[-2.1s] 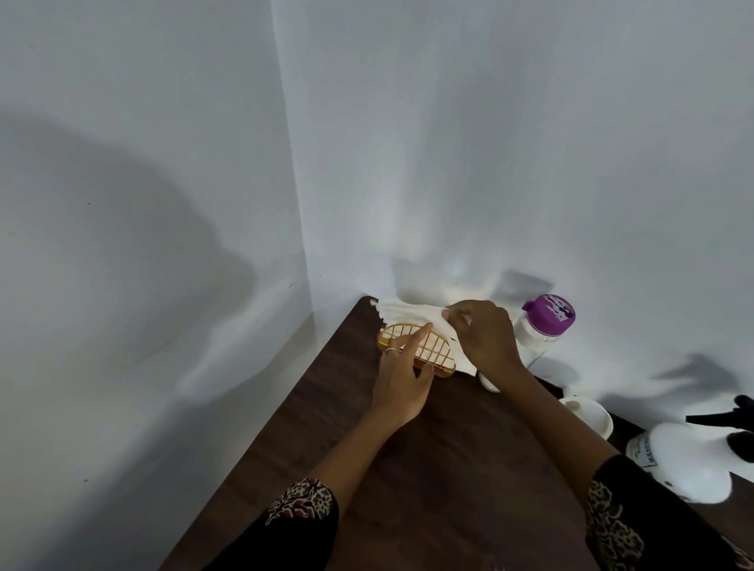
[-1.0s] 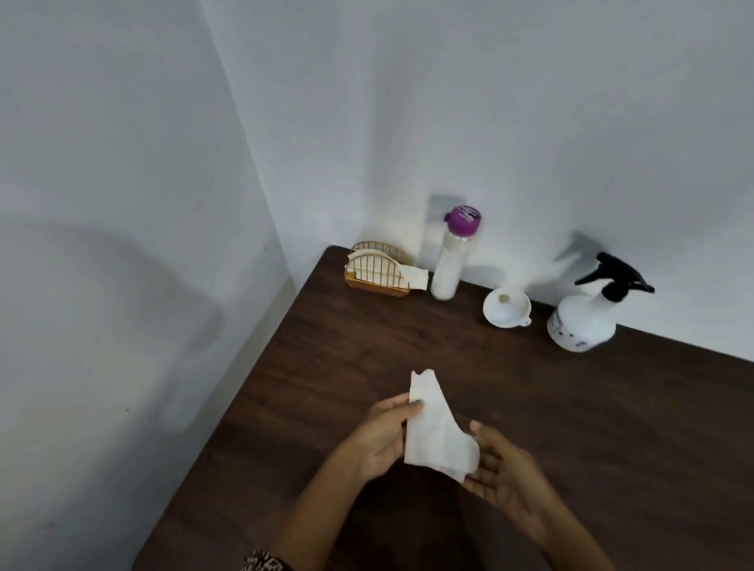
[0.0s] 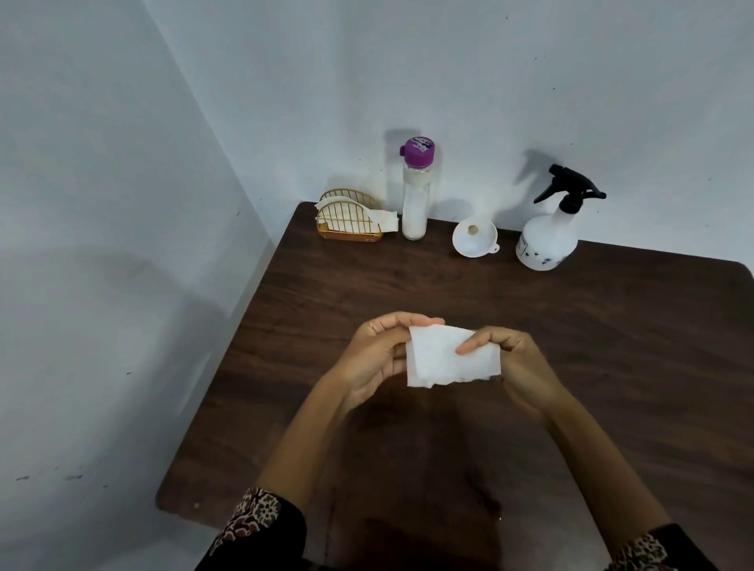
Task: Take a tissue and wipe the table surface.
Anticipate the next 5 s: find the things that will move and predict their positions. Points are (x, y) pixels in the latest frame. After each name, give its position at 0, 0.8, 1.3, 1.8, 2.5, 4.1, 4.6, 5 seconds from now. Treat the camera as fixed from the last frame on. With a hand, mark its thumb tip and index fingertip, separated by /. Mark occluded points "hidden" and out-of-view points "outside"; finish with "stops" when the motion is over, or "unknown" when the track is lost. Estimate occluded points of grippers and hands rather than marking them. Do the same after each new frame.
white paper tissue: (450, 357) (479, 403) (510, 331) (456, 314) (514, 295) (532, 324) (524, 343) (420, 433)
left hand: (416, 329)/(433, 324) (479, 372)/(481, 369) (347, 350)/(333, 333) (340, 362)/(321, 337) stops
right hand: (467, 356)/(459, 356) (478, 382)/(460, 369) (521, 327)/(506, 323) (448, 335)/(438, 304) (512, 321)/(497, 289) (523, 350)/(516, 325) (510, 358)/(504, 338) (392, 486)/(393, 431)

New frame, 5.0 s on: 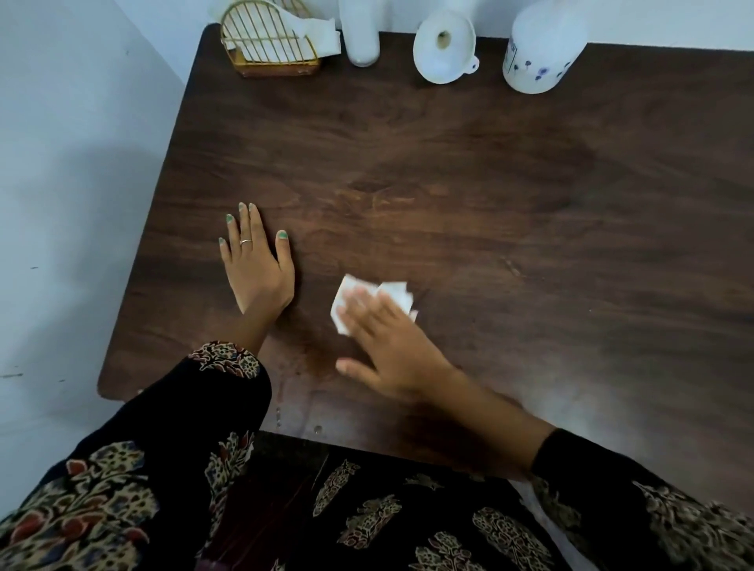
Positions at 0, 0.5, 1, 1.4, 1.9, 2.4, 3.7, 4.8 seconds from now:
white paper tissue: (372, 305) (571, 185) (503, 220) (410, 306) (628, 238) (582, 264) (351, 404) (632, 178)
right hand: (340, 361)/(344, 306) (526, 181)/(547, 179) (483, 247)/(484, 228) (378, 371)/(383, 309) (576, 243)/(608, 223) (545, 297)/(562, 263) (342, 444)/(330, 409) (574, 172)/(625, 154)

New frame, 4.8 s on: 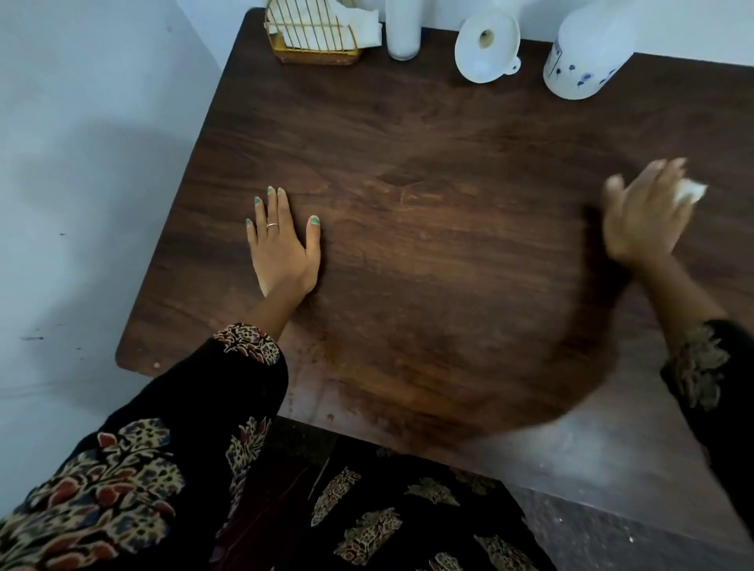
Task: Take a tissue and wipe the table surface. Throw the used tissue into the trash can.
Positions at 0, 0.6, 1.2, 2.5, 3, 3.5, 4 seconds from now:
white paper tissue: (672, 192) (476, 200) (436, 342) (419, 393) (711, 388) outside outside
left hand: (312, 219)/(278, 192) (309, 218)/(275, 191) (320, 250)/(286, 220) (413, 397)/(415, 397) (710, 373)/(694, 371) outside outside
right hand: (611, 181)/(665, 167) (430, 248)/(442, 223) (404, 411)/(403, 347) (433, 415)/(432, 417) (709, 372)/(721, 369) outside outside

